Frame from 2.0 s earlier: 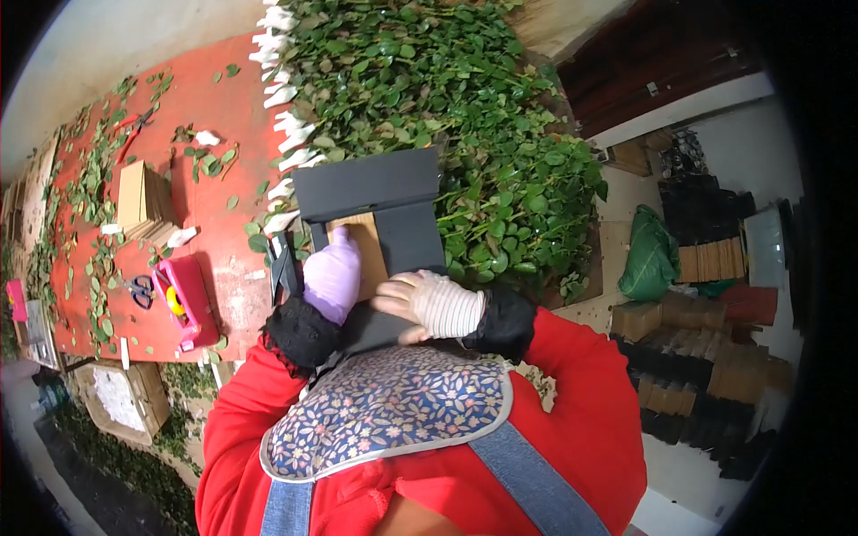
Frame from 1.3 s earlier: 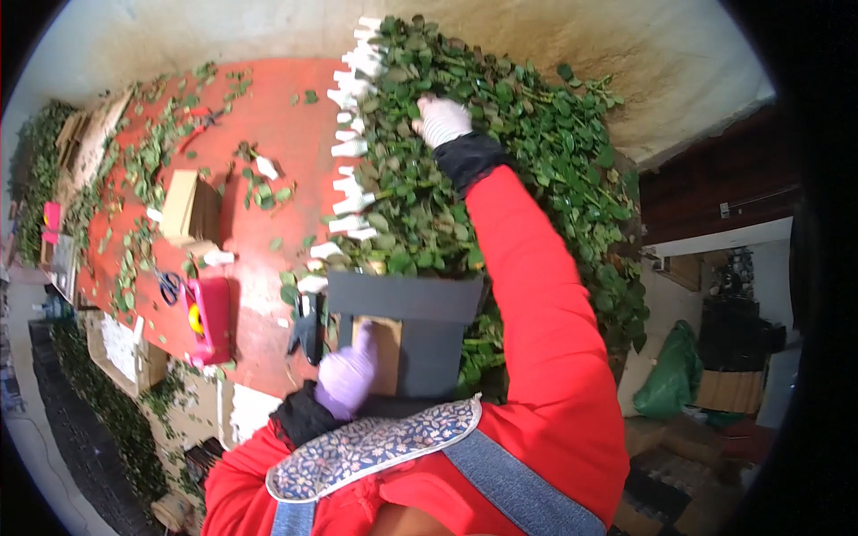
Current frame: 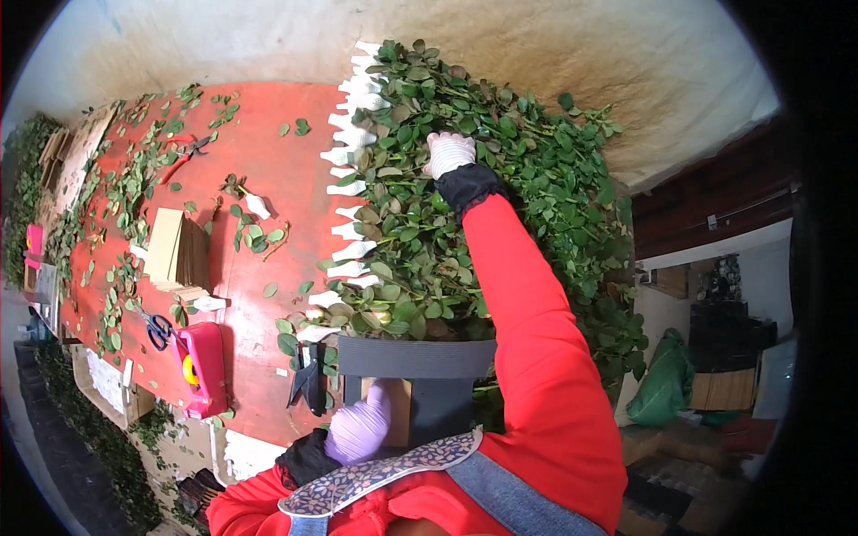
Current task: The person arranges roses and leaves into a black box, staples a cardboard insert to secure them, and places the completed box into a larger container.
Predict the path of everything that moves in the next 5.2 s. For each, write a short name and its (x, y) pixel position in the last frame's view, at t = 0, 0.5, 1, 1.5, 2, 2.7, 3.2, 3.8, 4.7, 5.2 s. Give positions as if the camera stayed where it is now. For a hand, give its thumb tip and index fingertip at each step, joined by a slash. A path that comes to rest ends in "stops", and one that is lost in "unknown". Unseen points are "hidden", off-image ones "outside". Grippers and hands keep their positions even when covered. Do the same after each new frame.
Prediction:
bunch of pink roses: (436, 150) (509, 112) (405, 197) (408, 179) (408, 178) (535, 123) (713, 180) (446, 155) (450, 185) (456, 167)
right hand: (427, 169)/(436, 143) (523, 151)/(534, 134) (418, 185)/(424, 188) (389, 174)/(391, 167) (389, 179)/(387, 158) (533, 135)/(525, 127) (640, 128)/(640, 107) (437, 155)/(443, 141) (442, 199)/(432, 169) (466, 174)/(453, 164)

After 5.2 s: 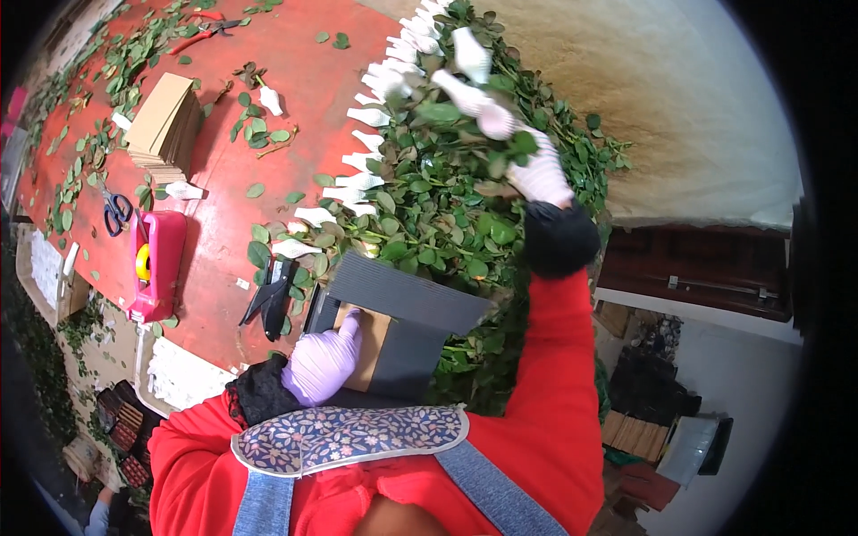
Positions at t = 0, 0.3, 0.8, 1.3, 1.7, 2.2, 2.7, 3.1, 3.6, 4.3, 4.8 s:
bunch of pink roses: (496, 134) (437, 129) (659, 193) (555, 342) (416, 400) (410, 401) (411, 400) (406, 413) (405, 415) (412, 421) (409, 410)
left hand: (348, 341)/(350, 309) (350, 342)/(353, 313) (357, 339)/(354, 310) (341, 343)/(355, 314) (342, 319)/(363, 306) (341, 328)/(354, 316) (335, 383)/(349, 357) (341, 385)/(352, 363) (323, 376)/(354, 349) (334, 378)/(347, 358) (334, 378)/(353, 356)
right hand: (502, 144)/(493, 130) (439, 130)/(440, 119) (627, 206)/(634, 190) (587, 372)/(600, 353) (445, 404)/(427, 367) (417, 383)/(411, 356) (426, 371)/(425, 338) (419, 376)/(412, 349) (423, 380)/(416, 364) (449, 361)/(436, 341) (431, 345)/(426, 333)

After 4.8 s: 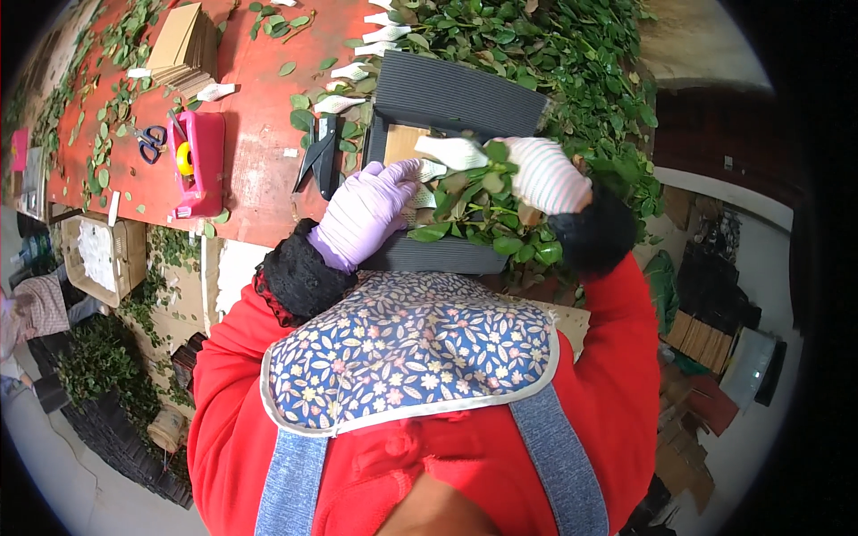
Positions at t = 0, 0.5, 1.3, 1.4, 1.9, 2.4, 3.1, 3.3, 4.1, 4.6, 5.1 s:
bunch of pink roses: (483, 198) (461, 200) (461, 207) (459, 213) stops
large pink rose with leafy stem: hidden hidden hidden hidden hidden hidden outside (593, 9) (503, 153) (500, 157) (498, 168)
leafy rose with white netted bud: hidden hidden hidden hidden (476, 43) (481, 35) (497, 50) (497, 50) hidden hidden hidden
white mesh bud sleeve: hidden hidden hidden hidden hidden hidden hidden outside (400, 134) (412, 130) (420, 140)
left hand: (398, 215)/(413, 183) (393, 219)/(404, 188) (405, 187)/(420, 170) (406, 195)/(418, 175) (402, 227)/(426, 192) (414, 251)/(435, 211) (406, 257)/(425, 218) (415, 247)/(432, 211) (404, 187)/(412, 168) (403, 197)/(411, 174) (403, 156)/(390, 124)
right hand: (495, 166)/(487, 155) (450, 174)/(450, 137) (466, 173)/(466, 158) (465, 179)/(464, 165) (480, 37)/(480, 37) (481, 34)/(477, 24) (534, 6)/(533, 7) (586, 15)/(586, 16) (557, 153)/(552, 134) (459, 144)/(463, 144) (459, 146)/(470, 158)

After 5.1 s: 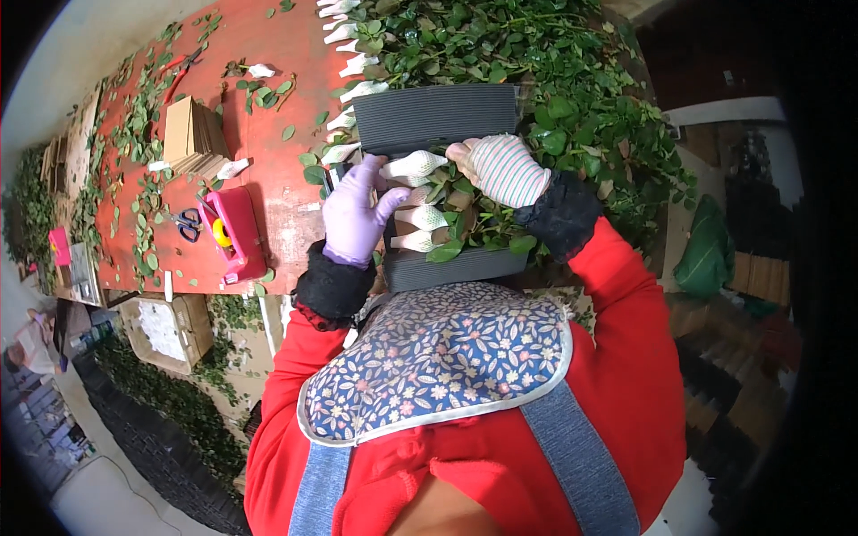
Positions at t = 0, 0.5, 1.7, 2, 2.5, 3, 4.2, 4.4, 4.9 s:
white mesh bud sleeve: (413, 166) (362, 232) hidden hidden hidden hidden hidden hidden hidden
white mesh bud sleeve: (422, 217) (422, 217) (422, 217) (422, 217) (391, 229) hidden hidden hidden hidden
white mesh bud sleeve: (413, 241) (413, 241) (413, 241) (413, 241) (413, 241) (422, 242) (358, 234) hidden hidden
white mesh bud sleeve: (417, 196) (417, 196) (418, 200) (364, 221) hidden hidden hidden hidden hidden
left hand: (403, 186)/(381, 161) (328, 220)/(322, 219) (394, 201)/(389, 203) (373, 229)/(368, 226) (376, 240)/(372, 226) (411, 241)/(405, 228) (347, 236)/(340, 235) (330, 294)/(334, 281) (389, 219)/(383, 184)
right hand: (455, 157)/(471, 164) (458, 185)/(459, 163) (456, 187)/(452, 170) (470, 205)/(463, 188) (466, 215)/(469, 197) (500, 196)/(488, 180) (453, 238)/(472, 234) (453, 241)/(476, 240) (460, 243)/(473, 234)

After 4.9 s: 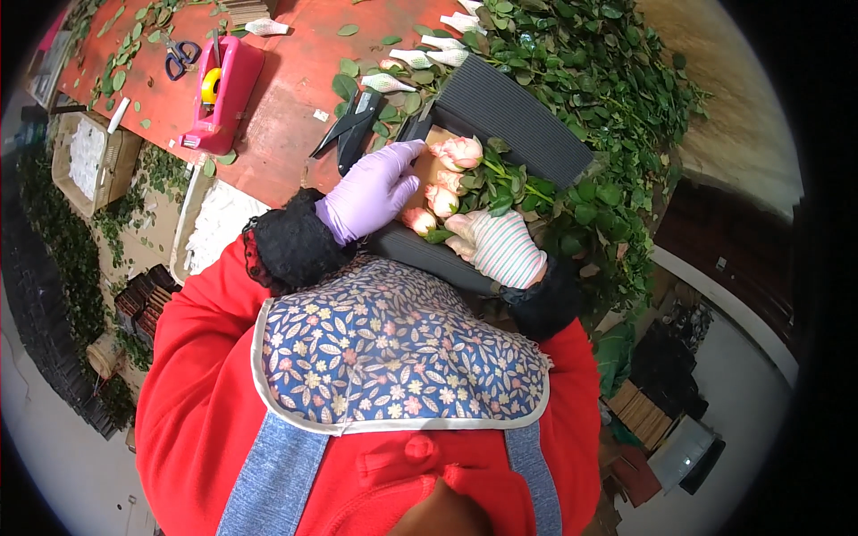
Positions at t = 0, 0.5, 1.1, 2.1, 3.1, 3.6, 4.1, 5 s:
bunch of pink roses: (485, 208) (485, 208) (479, 212) (477, 203) (488, 216) (495, 213) (498, 233) (498, 233)
pink rose with leafy stem: hidden hidden hidden hidden (520, 216) (555, 201) (536, 231) (536, 231)
left hand: (407, 175)/(424, 140) (411, 178)/(428, 146) (407, 193)/(427, 171) (407, 248)/(423, 231) (415, 231)/(430, 217) (416, 226)/(440, 204) (411, 224)/(440, 207) (415, 215)/(437, 196)
right hand: (451, 235)/(466, 235) (451, 240)/(465, 236) (455, 239)/(462, 232) (457, 220)/(457, 212) (503, 219)/(501, 202) (518, 193)/(524, 179) (521, 224)/(526, 206) (565, 215)/(562, 201)

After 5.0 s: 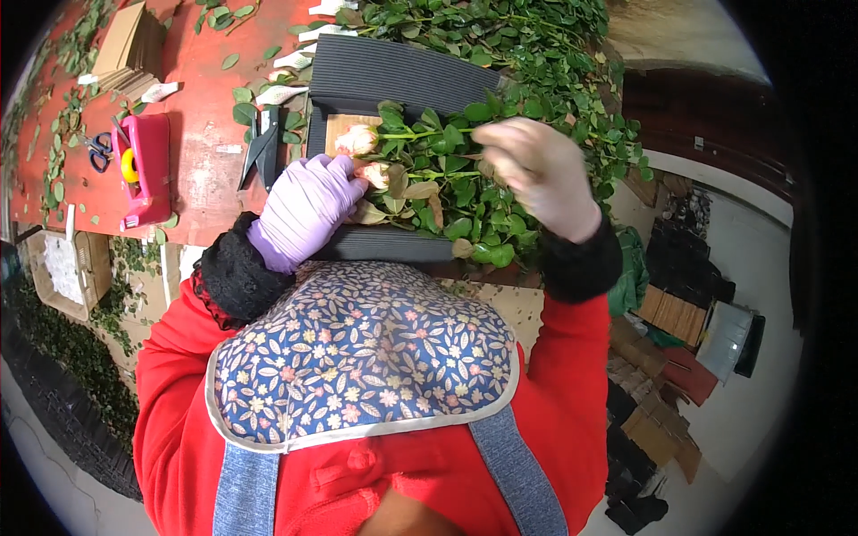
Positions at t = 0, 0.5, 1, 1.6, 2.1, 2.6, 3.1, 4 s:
large pink rose with leafy stem: (442, 131) (442, 131) (442, 131) (442, 131) (442, 131) (442, 131) (459, 138) (456, 171)
pink rose with leafy stem: (456, 177) (449, 182) (471, 187) (730, 341) hidden hidden hidden hidden
left hand: (348, 208)/(362, 181) (357, 214)/(368, 190) (360, 211)/(391, 166) (364, 203)/(368, 186) (361, 210)/(378, 186) (323, 196)/(326, 157) (353, 206)/(373, 185) (346, 196)/(364, 185)
right hand: (501, 152)/(491, 137) (448, 157)/(446, 143) (474, 160)/(461, 153) (744, 260)/(744, 238) (489, 13)/outside (440, 164)/(450, 156) (504, 143)/(498, 122) (511, 190)/(509, 177)

